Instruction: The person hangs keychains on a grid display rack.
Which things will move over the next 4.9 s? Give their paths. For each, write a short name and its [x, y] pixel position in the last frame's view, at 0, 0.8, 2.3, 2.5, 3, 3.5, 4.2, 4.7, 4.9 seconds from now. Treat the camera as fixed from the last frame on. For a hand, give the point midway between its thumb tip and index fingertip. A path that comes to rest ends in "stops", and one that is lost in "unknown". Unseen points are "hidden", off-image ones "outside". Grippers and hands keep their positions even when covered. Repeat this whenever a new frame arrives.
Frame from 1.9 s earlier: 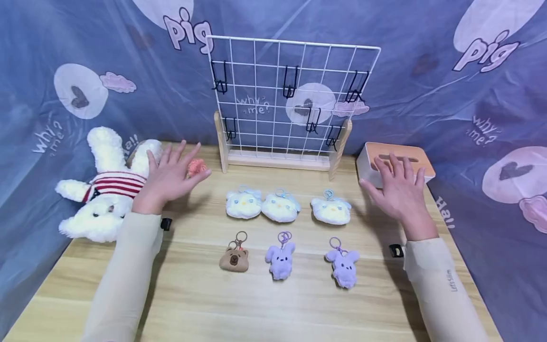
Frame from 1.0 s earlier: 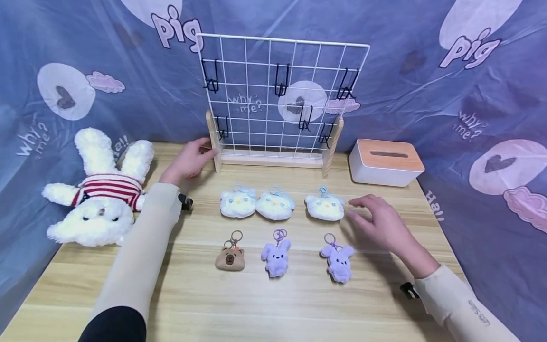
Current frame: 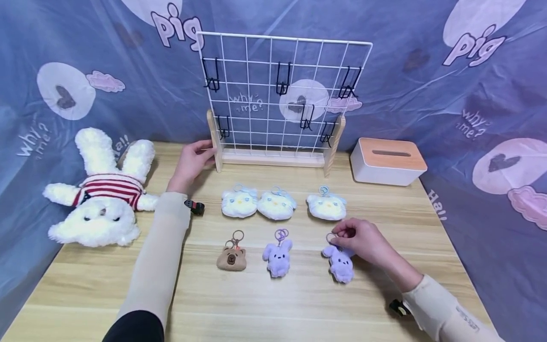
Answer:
purple plush bunny keychain: [341, 262] [340, 263] [339, 253] [339, 251] [336, 243] [335, 222] [346, 200] [344, 191] [341, 185]
right hand: [338, 240] [338, 242] [347, 231] [348, 229] [351, 224] [355, 207] [369, 184] [364, 173] [360, 169]

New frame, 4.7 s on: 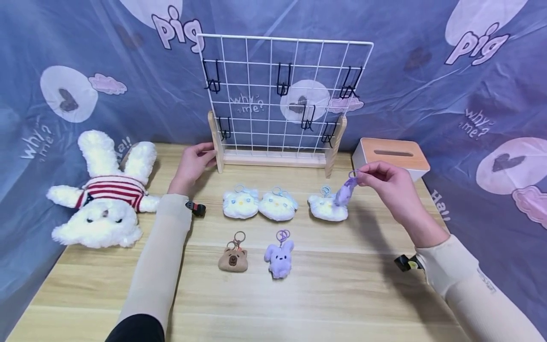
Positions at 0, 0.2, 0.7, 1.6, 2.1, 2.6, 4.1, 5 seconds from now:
purple plush bunny keychain: [345, 192] [343, 186] [334, 175] [328, 166] [325, 162] [322, 161] stops
right hand: [365, 174] [362, 170] [352, 158] [344, 146] [340, 144] [339, 142] [340, 142] [334, 157]

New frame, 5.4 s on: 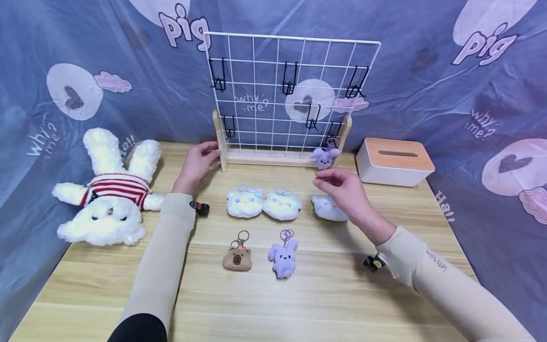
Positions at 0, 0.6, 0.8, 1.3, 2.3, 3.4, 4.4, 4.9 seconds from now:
right hand: [322, 179] [305, 206] [301, 213] [296, 227] [291, 236] stops

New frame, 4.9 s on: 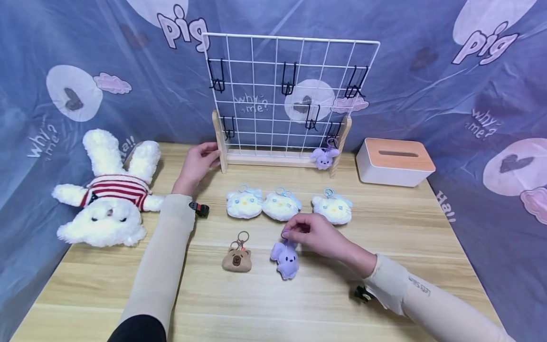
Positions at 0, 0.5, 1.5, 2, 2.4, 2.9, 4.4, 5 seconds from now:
purple plush bunny keychain: [285, 258] [286, 253] [292, 228] [302, 205] [306, 185] [308, 167] [310, 148] [309, 145]
right hand: [289, 237] [291, 235] [300, 214] [310, 187] [316, 166] [319, 147] [323, 129] [322, 125]

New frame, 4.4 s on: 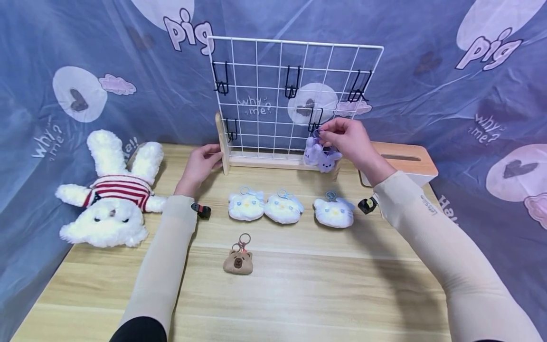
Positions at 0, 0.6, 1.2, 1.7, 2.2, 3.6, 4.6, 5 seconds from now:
right hand: [326, 132] [325, 128] [325, 126] [329, 126] [329, 125] [271, 197] [250, 236] [248, 241]

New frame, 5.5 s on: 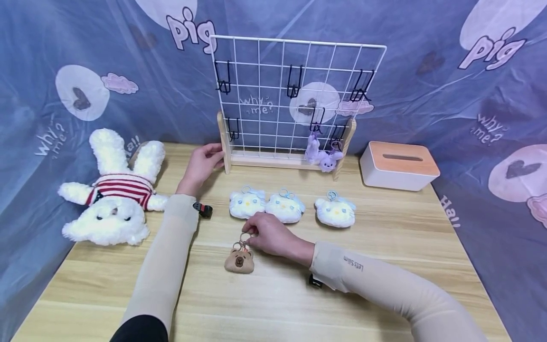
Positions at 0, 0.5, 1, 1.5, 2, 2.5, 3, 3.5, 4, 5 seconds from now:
brown plush capybara keychain: [239, 260] [239, 261] [239, 260] [239, 260] [241, 253] [242, 246] [241, 239] [237, 223] [239, 199] [229, 170]
right hand: [249, 240] [251, 241] [251, 241] [249, 236] [245, 232] [244, 228] [242, 220] [239, 201] [240, 180] [231, 153]

